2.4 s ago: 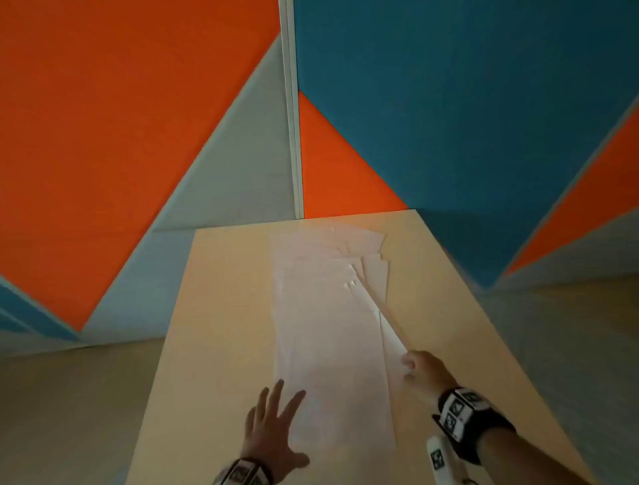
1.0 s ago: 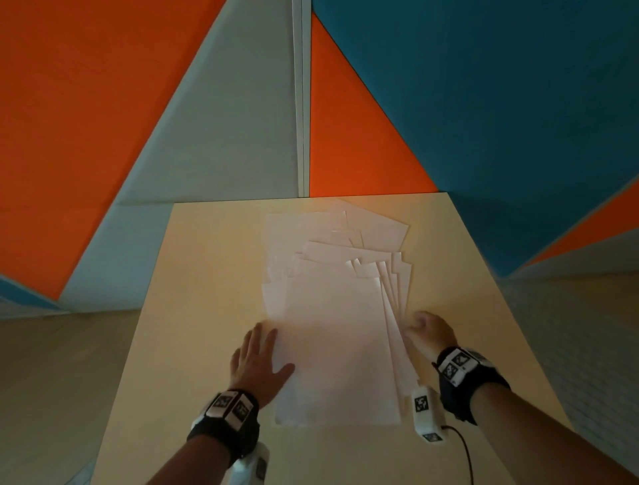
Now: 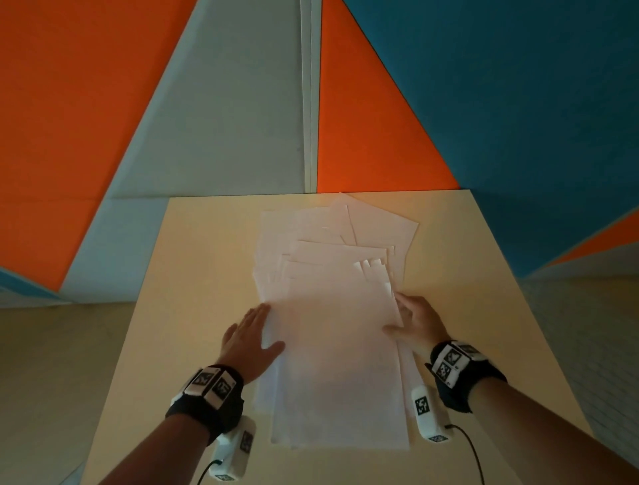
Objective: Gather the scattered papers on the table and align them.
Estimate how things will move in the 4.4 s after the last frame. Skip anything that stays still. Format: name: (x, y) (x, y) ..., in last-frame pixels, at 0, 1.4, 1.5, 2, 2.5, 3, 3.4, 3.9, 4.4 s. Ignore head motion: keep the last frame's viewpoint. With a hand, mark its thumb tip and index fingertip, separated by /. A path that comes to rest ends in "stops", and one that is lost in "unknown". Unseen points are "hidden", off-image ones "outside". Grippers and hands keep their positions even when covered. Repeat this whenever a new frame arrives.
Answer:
stack of white paper sheets: (336, 325) (339, 319) (340, 323) (336, 316) (335, 318) (328, 316) (330, 317) (325, 318) (319, 326)
left hand: (284, 337)/(266, 298) (321, 382)/(319, 309) (320, 411)/(331, 330) (324, 428)/(345, 353) (323, 406)/(338, 350) (320, 405)/(328, 357) (279, 350)/(262, 324) (261, 353)/(252, 332) (258, 365)/(255, 354)
right hand: (383, 330)/(393, 298) (348, 245)/(354, 217) (343, 249)/(346, 223) (345, 251)/(343, 225) (342, 267)/(340, 241) (342, 270)/(338, 241) (383, 276)/(393, 269) (391, 341)/(384, 344) (385, 360)/(383, 368)

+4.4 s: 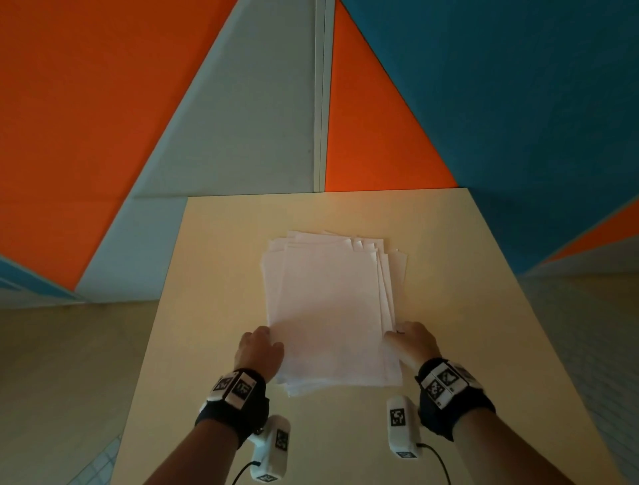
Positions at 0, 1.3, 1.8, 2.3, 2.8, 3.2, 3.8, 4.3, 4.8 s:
left hand: (276, 344)/(272, 336) (274, 288)/(265, 272) (276, 281)/(271, 259) (264, 308)/(261, 295) (269, 344)/(275, 350) (281, 339)/(280, 344) (285, 338)/(276, 337) (290, 344)/(287, 339) (284, 346)/(280, 341)
right hand: (392, 339)/(391, 347) (383, 277)/(387, 282) (372, 267)/(375, 272) (382, 294)/(387, 303) (386, 328)/(391, 335) (379, 341)/(388, 340) (379, 347)/(396, 330) (379, 339)/(387, 333) (368, 326)/(363, 306)

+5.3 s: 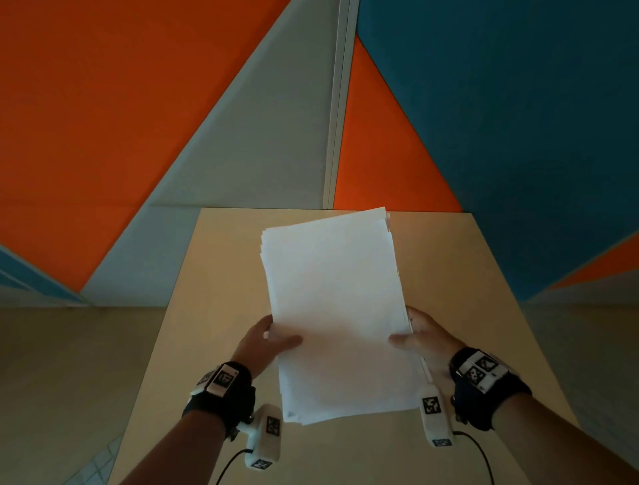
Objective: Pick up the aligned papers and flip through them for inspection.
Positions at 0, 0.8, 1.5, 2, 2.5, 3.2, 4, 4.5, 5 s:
stack of white paper sheets: (339, 316) (363, 289) (390, 298) (360, 318) (360, 315) (345, 309) (351, 307) (355, 314) (355, 317)
left hand: (302, 337)/(287, 319) (319, 297)/(315, 283) (281, 322)/(268, 304) (290, 311)/(277, 306) (296, 321)/(299, 287) (299, 329)/(304, 316) (306, 312)/(298, 291) (314, 316)/(304, 293) (299, 276)/(295, 265)
right hand: (389, 340)/(377, 313) (389, 310)/(394, 288) (415, 304)/(417, 299) (389, 320)/(395, 320) (391, 320)/(394, 319) (374, 315)/(378, 293) (380, 331)/(387, 312) (381, 337)/(389, 321) (382, 339)/(391, 317)

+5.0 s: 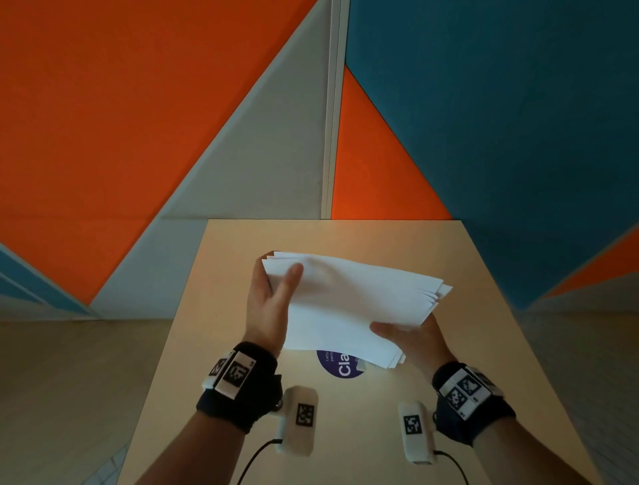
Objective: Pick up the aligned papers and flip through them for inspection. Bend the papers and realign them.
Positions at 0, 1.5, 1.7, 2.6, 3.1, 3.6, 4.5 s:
stack of white paper sheets: (347, 305) (342, 304) (344, 303) (357, 307) (336, 306) (344, 308) (356, 321)
left hand: (297, 265)/(294, 259) (285, 237)/(285, 243) (291, 235)/(288, 237) (355, 251)/(350, 268) (406, 281)/(384, 289) (328, 265)/(324, 269) (290, 286)/(302, 291)
right hand: (374, 328)/(381, 307) (361, 334)/(371, 309) (361, 326)/(369, 309) (362, 323)/(368, 308) (356, 328)/(364, 310) (389, 330)/(392, 323) (402, 326)/(406, 316)

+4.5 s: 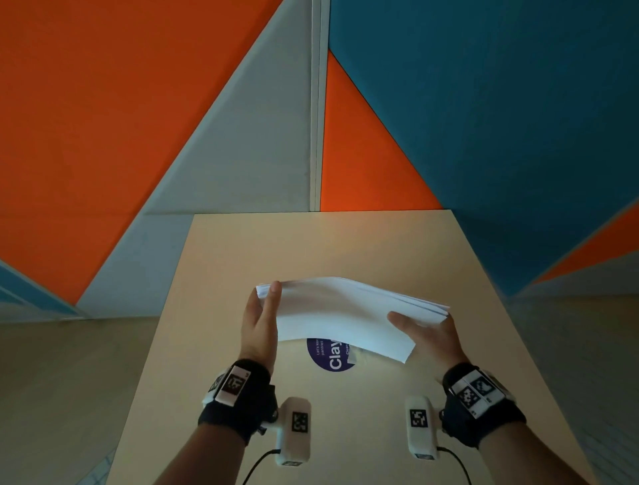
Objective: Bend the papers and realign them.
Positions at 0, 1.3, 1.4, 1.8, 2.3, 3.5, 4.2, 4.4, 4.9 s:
left hand: (275, 281)/(289, 285) (264, 279)/(279, 293) (276, 279)/(283, 289) (283, 282)/(280, 287) (283, 285)/(281, 288) (291, 326)/(286, 331) (291, 345)/(287, 346) (289, 339)/(286, 343) (273, 316)/(282, 307)
right hand: (391, 318)/(395, 307) (396, 317)/(399, 308) (414, 302)/(399, 304) (418, 300)/(403, 305) (415, 307)/(404, 304) (383, 342)/(387, 331) (380, 353)/(383, 344) (378, 350)/(381, 343) (401, 307)/(405, 288)

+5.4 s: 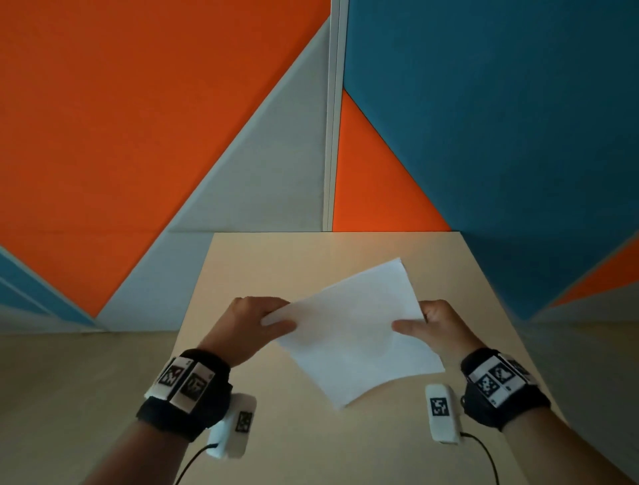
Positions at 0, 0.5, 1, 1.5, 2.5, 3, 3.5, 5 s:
stack of white paper sheets: (354, 331) (361, 311) (360, 325) (358, 327) (350, 328) (352, 328) (354, 325) (351, 319)
left hand: (292, 322)/(296, 322) (320, 310)/(327, 310) (326, 330)/(330, 325) (333, 317)/(325, 307) (301, 290)/(318, 301) (308, 290)/(318, 301) (306, 289)/(317, 301) (317, 349)/(319, 338)
right hand: (393, 324)/(390, 319) (398, 318)/(394, 309) (384, 342)/(383, 337) (386, 319)/(389, 311) (421, 292)/(394, 299) (425, 290)/(403, 297) (421, 310)/(422, 299) (379, 342)/(383, 336)

